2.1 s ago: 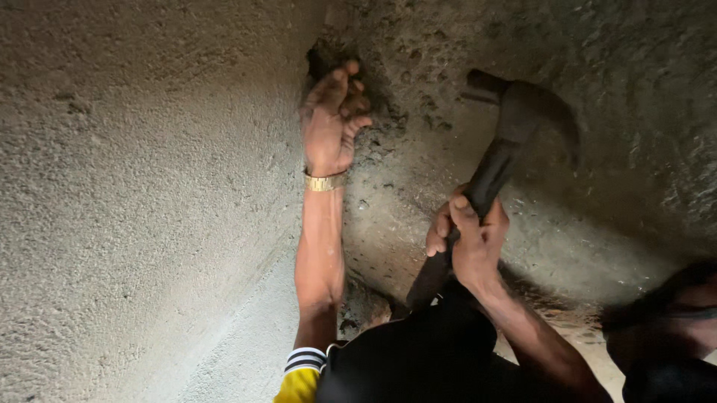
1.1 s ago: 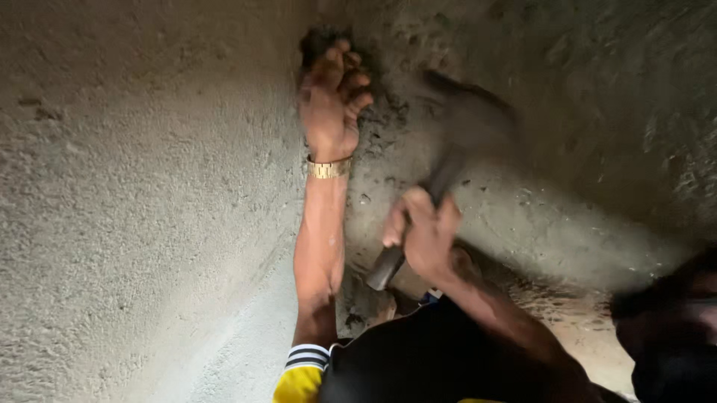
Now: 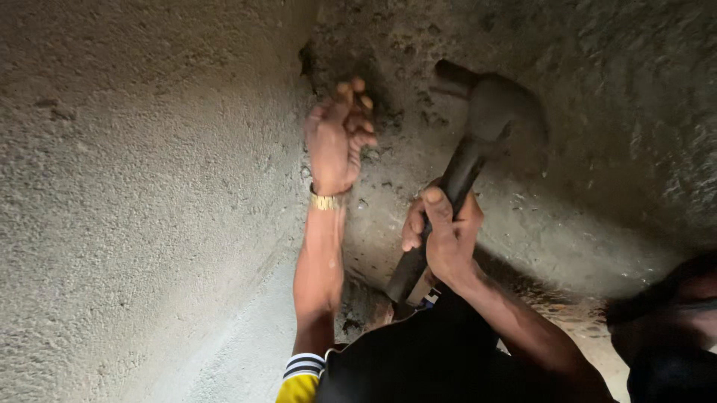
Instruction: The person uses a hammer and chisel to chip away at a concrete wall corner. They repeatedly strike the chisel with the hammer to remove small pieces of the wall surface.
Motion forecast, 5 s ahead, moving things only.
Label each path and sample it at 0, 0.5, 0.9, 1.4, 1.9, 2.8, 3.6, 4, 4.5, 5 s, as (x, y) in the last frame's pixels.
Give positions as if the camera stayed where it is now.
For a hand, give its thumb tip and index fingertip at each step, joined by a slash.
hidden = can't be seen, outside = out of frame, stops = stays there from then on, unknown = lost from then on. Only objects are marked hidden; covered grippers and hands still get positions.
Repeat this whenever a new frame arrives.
black claw hammer: (464, 166) (408, 158) (389, 145) (446, 160) (456, 169) (444, 188) (459, 190) (437, 185) (511, 253) (503, 242)
small thin metal chisel: (345, 98) (333, 70) (346, 90) (362, 115) (331, 78) (335, 74) (333, 70) (330, 62) (331, 63) (334, 57)
left hand: (347, 91)/(362, 88) (323, 64)/(337, 58) (313, 64)/(324, 56) (353, 106)/(367, 102) (335, 75)/(353, 79) (331, 72)/(348, 65) (326, 66)/(333, 58) (319, 64)/(332, 52) (320, 59)/(334, 49) (326, 56)/(337, 43)
right hand: (431, 195)/(421, 204) (386, 192)/(387, 200) (378, 179)/(388, 164) (418, 191)/(411, 198) (422, 206)/(418, 212) (401, 214)/(389, 236) (415, 221)/(399, 233) (390, 217)/(392, 221) (464, 269)/(404, 251) (456, 242)/(407, 234)

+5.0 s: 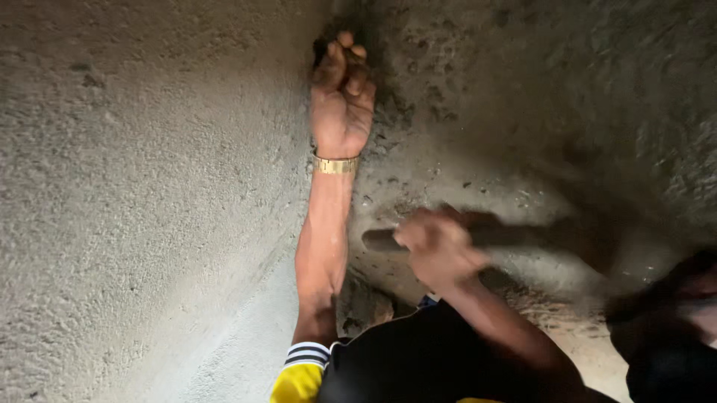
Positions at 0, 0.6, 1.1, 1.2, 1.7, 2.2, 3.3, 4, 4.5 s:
black claw hammer: (510, 236) (412, 137) (427, 159) (506, 195) (585, 258) (550, 218) (572, 170) (523, 165) (402, 164)
small thin metal chisel: (343, 54) (339, 66) (336, 76) (340, 49) (340, 58) (345, 40) (342, 119) (340, 70) (346, 68)
left hand: (335, 53)/(346, 40) (330, 55)/(341, 40) (331, 68)/(339, 48) (329, 60)/(339, 43) (331, 49)/(341, 39) (334, 52)/(347, 38) (340, 116)/(356, 103) (333, 70)/(341, 51) (337, 63)/(347, 48)
right hand: (463, 236)/(414, 230) (382, 172)/(388, 192) (408, 182)/(411, 209) (480, 220)/(456, 213) (490, 219)/(496, 239) (477, 199)/(469, 214) (506, 209)/(498, 213) (459, 197)/(465, 209) (367, 188)/(373, 214)

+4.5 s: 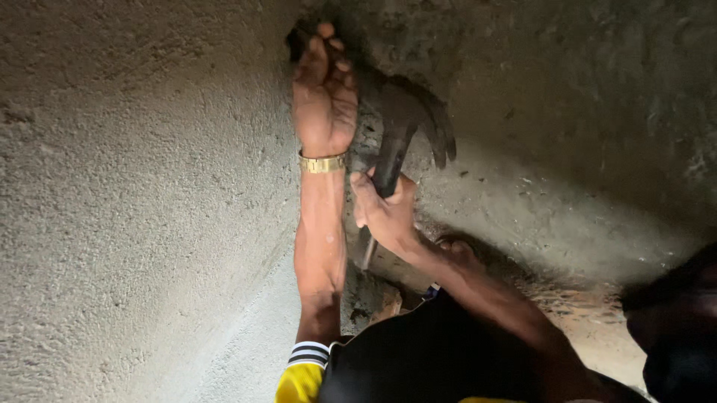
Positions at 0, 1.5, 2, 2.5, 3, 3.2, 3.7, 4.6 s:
black claw hammer: (392, 153) (544, 242) (553, 234) (519, 216) (394, 139) (431, 157) (512, 148) (393, 134)
small thin metal chisel: (327, 54) (322, 58) (318, 37) (325, 45) (331, 72) (333, 83) (339, 111) (314, 47)
left hand: (316, 49)/(326, 32) (313, 48)/(322, 30) (311, 42)/(319, 24) (312, 42)/(323, 24) (312, 45)/(323, 24) (307, 48)/(317, 33) (330, 104)/(348, 93) (301, 40)/(309, 26)
right hand: (357, 181)/(366, 208) (481, 235)/(443, 236) (441, 213)/(437, 228) (418, 199)/(429, 218) (380, 186)/(379, 193) (386, 184)/(402, 190) (475, 191)/(456, 182) (363, 165)/(371, 186)

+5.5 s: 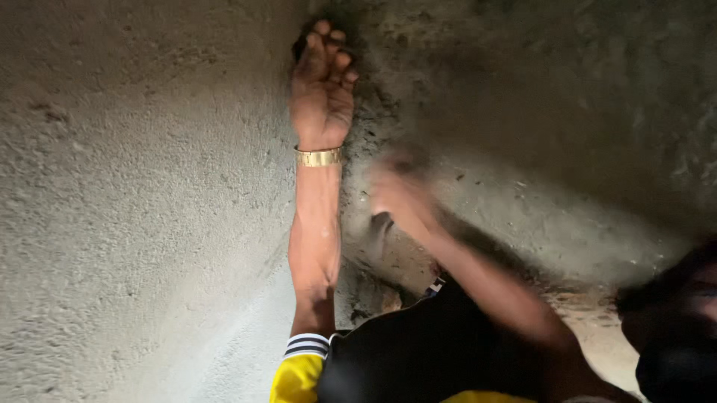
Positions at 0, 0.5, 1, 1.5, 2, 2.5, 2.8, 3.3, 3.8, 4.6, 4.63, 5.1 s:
black claw hammer: (412, 146) (401, 124) (410, 124) (412, 150) (488, 143) (485, 133) (486, 130) (562, 211) (622, 240) (432, 151) (435, 155) (477, 152)
small thin metal chisel: (325, 50) (327, 36) (320, 59) (314, 81) (322, 100) (307, 80) (316, 68) (315, 67) (321, 66) (342, 92) (343, 93) (356, 109)
left hand: (311, 47)/(321, 30) (313, 42)/(325, 22) (305, 45)/(316, 28) (295, 84)/(313, 49) (326, 118)/(341, 112) (303, 88)/(311, 76) (303, 69)/(308, 56) (306, 68)/(313, 55) (311, 65)/(318, 54) (301, 88)/(307, 70) (299, 89)/(307, 73) (347, 105)/(364, 96)
right hand: (404, 187)/(386, 200) (382, 186)/(385, 208) (377, 166)/(392, 162) (404, 177)/(402, 191) (450, 186)/(447, 180) (462, 179)/(454, 151) (458, 170)/(443, 156) (522, 224)/(462, 220) (538, 227)/(497, 231) (399, 185)/(402, 211) (401, 188)/(405, 213) (430, 188)/(430, 200)

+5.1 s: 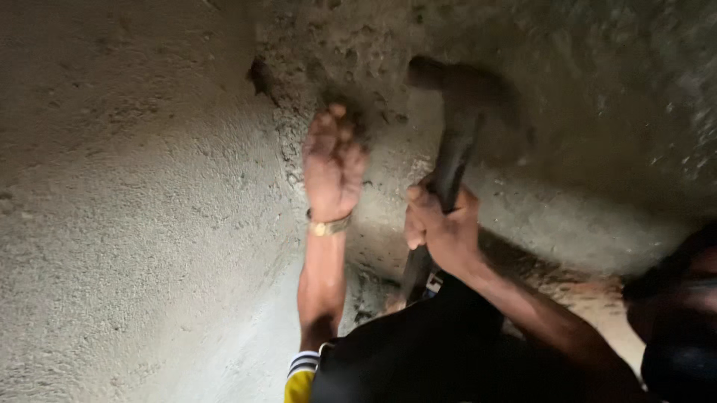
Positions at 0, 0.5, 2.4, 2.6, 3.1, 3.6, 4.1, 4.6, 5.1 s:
black claw hammer: (454, 154) (449, 152) (448, 136) (542, 230) (455, 156) (469, 133) (461, 138) (459, 142) (393, 153)
small thin metal chisel: (329, 121) (286, 80) hidden (287, 71) (285, 100) (287, 104) (281, 88) (280, 82) (285, 83)
left hand: (321, 117)/(335, 107) (279, 82)/(285, 68) (272, 74)/(271, 51) (272, 70)/(275, 55) (273, 95)/(279, 82) (288, 118)/(300, 107) (278, 91)/(289, 82) (277, 85)/(285, 73) (275, 85)/(284, 75)
right hand: (410, 194)/(410, 206) (428, 195)/(427, 170) (462, 182)/(436, 191) (484, 230)/(442, 207) (427, 183)/(416, 191) (441, 181)/(440, 161) (444, 183)/(442, 144) (437, 185)/(429, 164) (393, 179)/(380, 191)

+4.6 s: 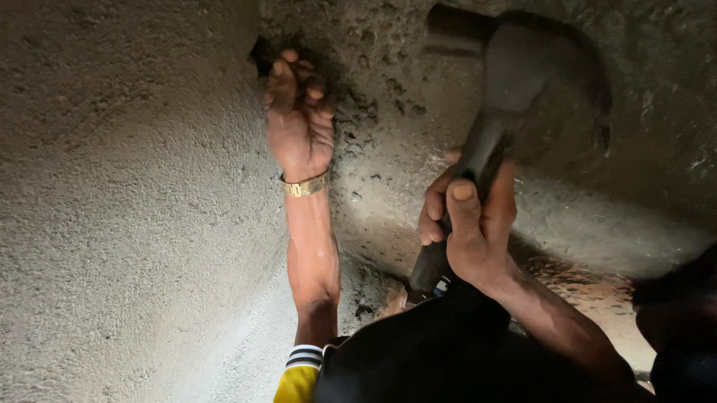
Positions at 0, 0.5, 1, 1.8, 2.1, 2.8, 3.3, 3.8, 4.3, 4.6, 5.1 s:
black claw hammer: (487, 140) (406, 147) (456, 140) (384, 143) (472, 148) (485, 148) (596, 205) (619, 199) (623, 178) (497, 108) (442, 152)
small thin metal chisel: (286, 67) (292, 68) (285, 68) (315, 93) (326, 103) (286, 54) (291, 48) (295, 43) (304, 41) (297, 35) (300, 67)
left hand: (282, 70)/(291, 56) (280, 71)/(290, 60) (276, 79)/(284, 72) (285, 81)/(292, 72) (316, 105)/(334, 96) (269, 55)/(277, 39) (272, 51)/(280, 35) (278, 45)/(288, 27) (283, 40)/(294, 24) (278, 50)/(288, 23) (282, 58)/(283, 42)
right hand: (463, 187)/(450, 162) (406, 174)/(392, 187) (469, 176)/(444, 193) (371, 170)/(389, 152) (438, 188)/(430, 199) (438, 187)/(428, 192) (504, 228)/(462, 201) (518, 208)/(486, 200) (532, 186)/(503, 165) (462, 158)/(438, 150) (418, 174)/(419, 205)

